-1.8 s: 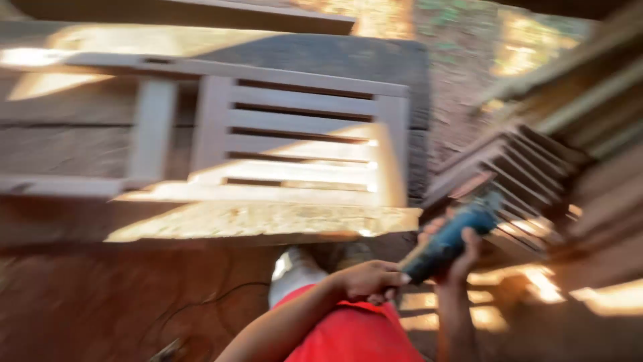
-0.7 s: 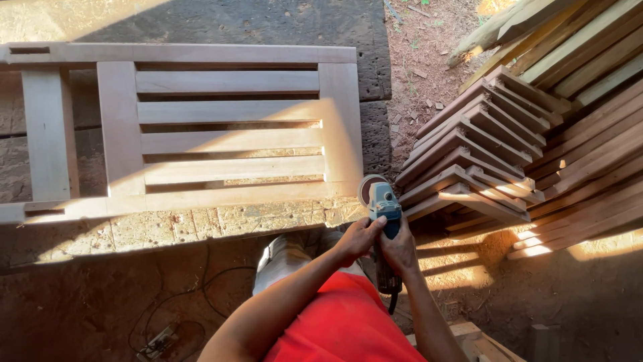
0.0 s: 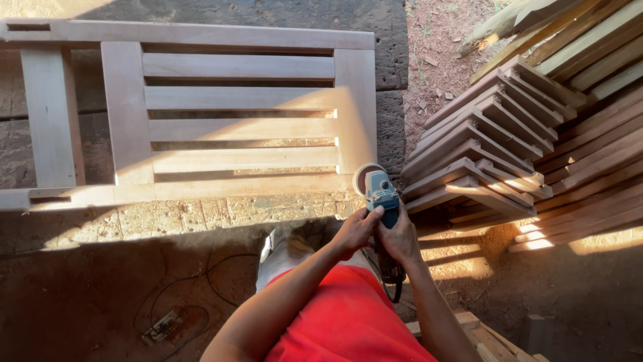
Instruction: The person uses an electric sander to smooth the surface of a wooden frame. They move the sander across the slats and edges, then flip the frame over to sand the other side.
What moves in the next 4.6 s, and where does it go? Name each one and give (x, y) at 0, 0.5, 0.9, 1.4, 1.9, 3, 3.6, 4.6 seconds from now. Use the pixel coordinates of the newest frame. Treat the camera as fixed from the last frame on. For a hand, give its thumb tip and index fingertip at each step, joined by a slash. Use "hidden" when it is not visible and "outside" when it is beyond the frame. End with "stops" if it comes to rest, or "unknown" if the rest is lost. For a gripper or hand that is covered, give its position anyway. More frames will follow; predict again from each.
blue electric disc sander: (382, 205) (360, 207) (365, 204) (395, 209) (417, 218) (368, 220) (407, 219) (358, 213)
left hand: (378, 207)/(382, 215) (354, 213)/(363, 218) (357, 212)/(366, 215) (388, 213)/(393, 216) (413, 222)/(412, 229) (359, 226)/(365, 229) (401, 221)/(402, 232) (351, 216)/(357, 226)
right hand: (372, 214)/(390, 196) (352, 218)/(369, 193) (356, 218)/(374, 190) (385, 221)/(405, 196) (404, 230)/(418, 212) (361, 234)/(380, 204) (400, 229)/(419, 206) (351, 225)/(367, 199)

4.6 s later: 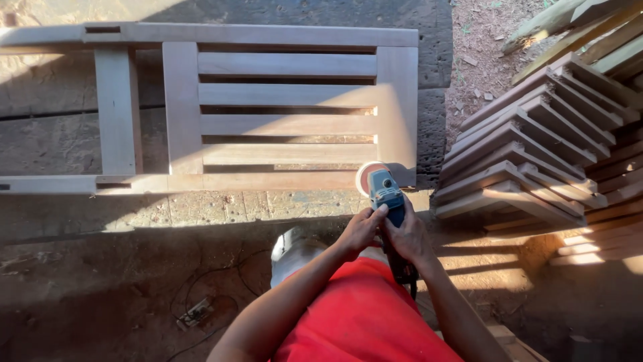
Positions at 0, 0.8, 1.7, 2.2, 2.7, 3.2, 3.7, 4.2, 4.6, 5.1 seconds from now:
blue electric disc sander: (389, 204) (310, 210) (229, 213) (209, 213) (174, 217) (183, 218) (227, 217) (304, 206) (297, 204) (236, 219)
left hand: (382, 207)/(386, 218) (305, 218)/(317, 224) (224, 224)/(242, 219) (203, 224)/(222, 219) (170, 229)/(186, 225) (179, 230)/(199, 227) (227, 225)/(244, 227) (297, 216)/(308, 220) (292, 209)/(299, 220) (228, 227)/(243, 232)
right hand: (381, 216)/(398, 191) (304, 227)/(322, 196) (227, 230)/(233, 198) (207, 231)/(211, 196) (174, 235)/(178, 202) (173, 239)/(184, 204) (215, 235)/(228, 202) (294, 224)/(316, 201) (286, 217)/(313, 198) (227, 234)/(250, 210)

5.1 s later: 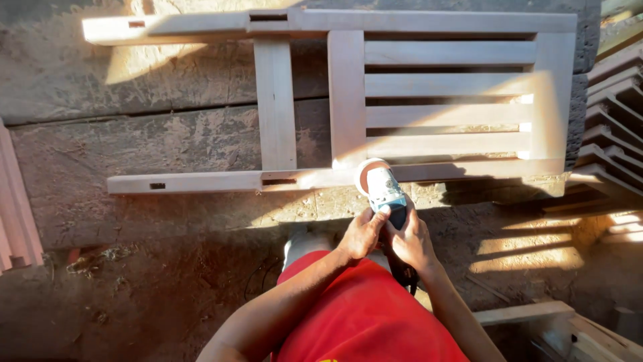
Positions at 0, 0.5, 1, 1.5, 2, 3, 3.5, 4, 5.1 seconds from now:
blue electric disc sander: (389, 202) (348, 209) (324, 210) (374, 206) (421, 203) (368, 200) (386, 202) (365, 207) (386, 205)
left hand: (386, 211)/(390, 215) (343, 219)/(353, 218) (319, 222)/(332, 221) (369, 215)/(377, 218) (416, 210)/(417, 218) (363, 213)/(371, 212) (371, 219)/(387, 220) (361, 223)/(368, 221) (380, 216)/(388, 216)
right hand: (383, 219)/(403, 192) (343, 228)/(361, 197) (321, 229)/(338, 195) (368, 225)/(388, 195) (415, 223)/(433, 200) (364, 221)/(383, 188) (387, 236)/(407, 184) (360, 230)/(377, 194) (383, 224)/(400, 190)

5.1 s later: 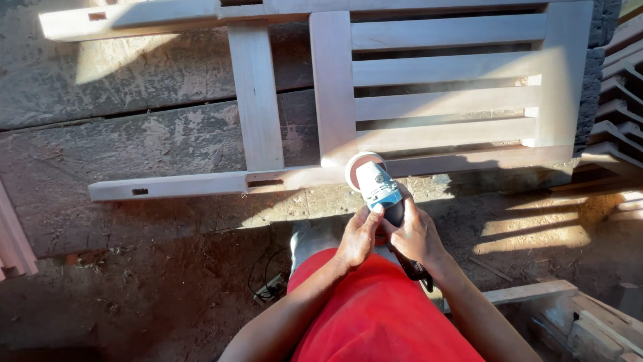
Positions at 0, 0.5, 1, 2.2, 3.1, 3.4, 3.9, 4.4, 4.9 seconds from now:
blue electric disc sander: (384, 197) (442, 189) (388, 200) (423, 184) (530, 158) (563, 157) (606, 192) (502, 164) (506, 165)
left hand: (378, 208)/(387, 207) (436, 198)/(430, 210) (383, 212)/(387, 217) (416, 193)/(420, 197) (530, 162)/(521, 173) (566, 157)/(547, 170) (513, 184)/(490, 171) (499, 174)/(497, 183) (501, 174)/(502, 184)
right hand: (380, 218)/(397, 181) (430, 212)/(454, 192) (381, 223)/(402, 188) (417, 205)/(440, 171) (520, 175)/(539, 149) (551, 169)/(565, 151) (589, 201)/(590, 185) (498, 189)/(514, 145) (509, 179)/(518, 148)

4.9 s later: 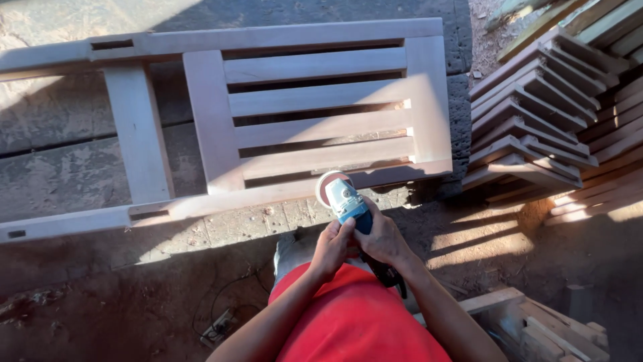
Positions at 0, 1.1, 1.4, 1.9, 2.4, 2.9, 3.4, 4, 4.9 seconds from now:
blue electric disc sander: (353, 211) (446, 203) (453, 203) (480, 202) (461, 199) (439, 200) (415, 210) (508, 202) (500, 224)
left hand: (349, 220)/(356, 228) (445, 210)/(445, 216) (454, 210)/(450, 218) (485, 210)/(475, 219) (464, 207)/(459, 213) (439, 210)/(435, 215) (415, 221)/(417, 223) (510, 215)/(490, 204) (407, 189)/(406, 160)
right hand: (351, 225)/(362, 194) (444, 216)/(452, 190) (451, 217)/(456, 195) (475, 218)/(480, 198) (455, 215)/(462, 192) (435, 218)/(443, 191) (417, 227)/(425, 195) (497, 210)/(499, 200) (495, 229)/(496, 221)

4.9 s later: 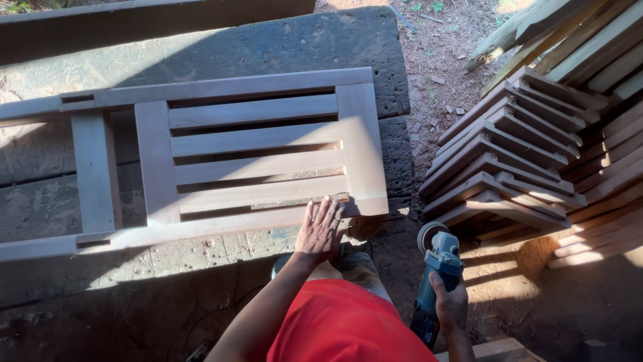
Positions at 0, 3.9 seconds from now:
blue electric disc sander: (441, 269) (439, 206)
left hand: (343, 231)/(340, 204) (323, 270)/(298, 239)
right hand: (434, 274)/(440, 266) (423, 215)/(438, 192)

